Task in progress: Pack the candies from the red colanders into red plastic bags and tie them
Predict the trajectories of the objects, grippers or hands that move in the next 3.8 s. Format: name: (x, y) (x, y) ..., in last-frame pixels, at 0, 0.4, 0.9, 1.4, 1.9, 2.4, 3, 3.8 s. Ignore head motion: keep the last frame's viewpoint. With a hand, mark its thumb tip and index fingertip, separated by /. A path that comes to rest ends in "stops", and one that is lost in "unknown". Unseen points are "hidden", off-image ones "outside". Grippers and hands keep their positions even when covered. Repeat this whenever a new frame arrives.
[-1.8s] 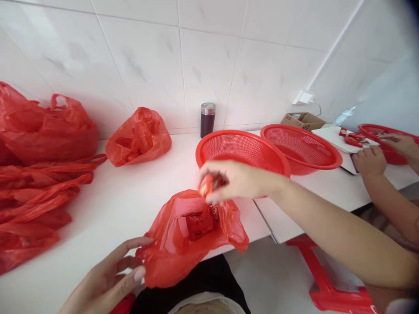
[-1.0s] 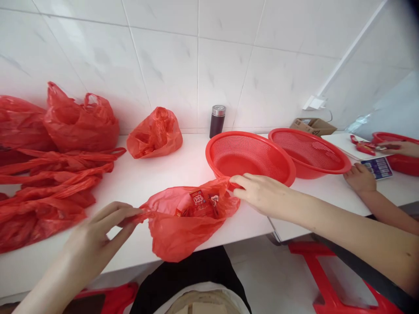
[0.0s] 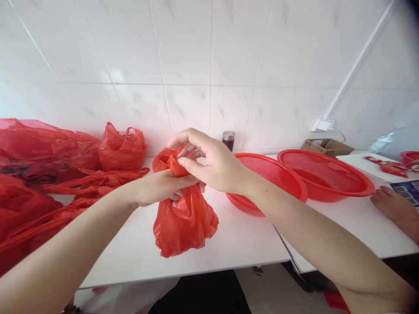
red plastic bag of candies: (185, 218) (183, 220) (193, 225) (177, 230) (185, 227) (186, 216) (184, 214) (172, 242)
left hand: (202, 179)/(188, 190) (193, 184)/(193, 198) (184, 190)/(195, 187) (154, 211)/(157, 220) (177, 205)/(179, 209) (176, 207)/(175, 210) (163, 205)/(163, 213) (179, 212)/(175, 215)
right hand: (184, 165)/(173, 158) (197, 187)/(191, 186) (195, 190)/(192, 195) (216, 216)/(221, 226) (203, 198)/(201, 201) (206, 195)/(206, 195) (214, 191)/(212, 192) (202, 188)/(203, 185)

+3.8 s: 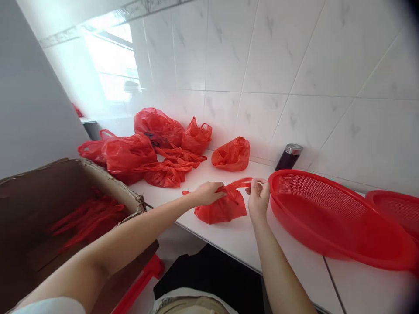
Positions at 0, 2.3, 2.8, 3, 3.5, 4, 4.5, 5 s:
red plastic bag of candies: (221, 206) (103, 209) (106, 203) (106, 203) (106, 203) (106, 203) (106, 203) hidden
tied red plastic bag: (164, 175) (164, 175) (164, 175) (164, 175) (164, 174) (142, 165) (88, 234) (107, 227)
left hand: (226, 193)/(222, 194) (114, 218)/(114, 214) unknown
right hand: (253, 181)/(253, 181) (141, 225)/(132, 210) (141, 226)/(131, 210) (140, 226)/(132, 209) (133, 228)/(131, 208) (134, 226)/(132, 208) (138, 223)/(133, 208) (137, 224)/(132, 208)

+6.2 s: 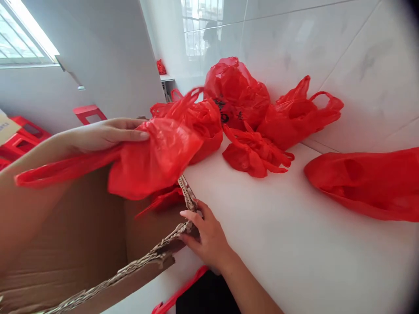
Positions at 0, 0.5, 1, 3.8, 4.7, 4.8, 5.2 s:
tied red plastic bag: (154, 159) (162, 231) (166, 199) hidden hidden hidden hidden
tied red plastic bag: (245, 158) (245, 158) (245, 158) hidden (166, 205) (166, 205) hidden
tied red plastic bag: (262, 152) (262, 152) (262, 152) (262, 152) (255, 153) (212, 160) (136, 214)
left hand: (154, 139)/(161, 137) (169, 219)/(168, 218) (167, 178)/(162, 179) unknown
right hand: (181, 238)/(181, 213) (182, 236)/(181, 213) (178, 240)/(180, 213) (178, 240)/(179, 213) (178, 240)/(181, 212) (181, 238)/(182, 212) (187, 231)/(181, 213)

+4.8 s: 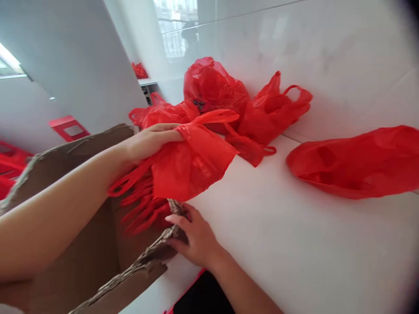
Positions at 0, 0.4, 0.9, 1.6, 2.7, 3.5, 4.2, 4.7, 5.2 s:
tied red plastic bag: (187, 163) (117, 228) (153, 222) (141, 188) hidden hidden hidden hidden hidden
tied red plastic bag: (250, 149) (250, 149) (250, 149) (247, 150) (119, 224) (174, 237) hidden hidden hidden
left hand: (185, 136)/(192, 138) (137, 214)/(147, 214) (161, 202)/(160, 202) (251, 141)/(249, 139) (133, 208)/(141, 204) (168, 237)/(169, 234) unknown
right hand: (165, 247)/(165, 219) (172, 238)/(165, 220) (169, 240)/(163, 221) (160, 250)/(163, 218) (169, 242)/(165, 221) (172, 240)/(165, 222) (173, 272)/(174, 237) unknown

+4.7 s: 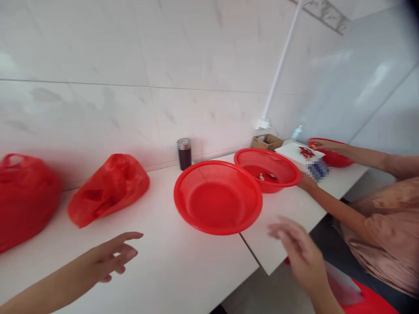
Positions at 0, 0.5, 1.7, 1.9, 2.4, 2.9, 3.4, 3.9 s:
red plastic colander: (267, 169) (269, 166) (204, 214) (203, 207) (199, 194) stops
red bag of spare bags: (109, 189) (109, 189) (109, 189) (109, 189) (116, 182) (101, 213) stops
empty red plastic bag: hidden hidden hidden hidden (107, 177) (68, 238) outside (122, 307)
left hand: (141, 240)/(145, 228) (175, 214)/(175, 210) (131, 206)/(128, 202) (112, 202)/(112, 199) (102, 174)/(104, 173) (56, 276)/(66, 263) outside outside/(116, 301)
right hand: (276, 231)/(274, 218) (273, 185)/(279, 180) (246, 226)/(245, 213) (231, 228)/(235, 216) (215, 242)/(230, 224) (153, 272)/(152, 264) (150, 259)/(149, 266) (129, 313)/(123, 312)

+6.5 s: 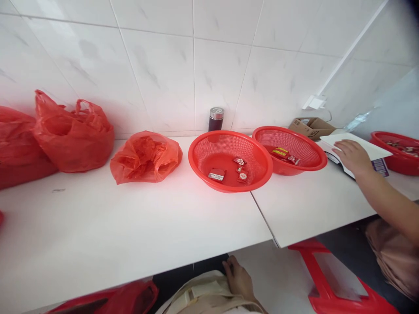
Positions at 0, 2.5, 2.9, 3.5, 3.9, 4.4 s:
empty red plastic bag: hidden hidden hidden (173, 224) (195, 230) (197, 220)
red and white candy packet: (217, 174) (217, 174) (217, 174) (217, 174) (217, 174) (208, 159)

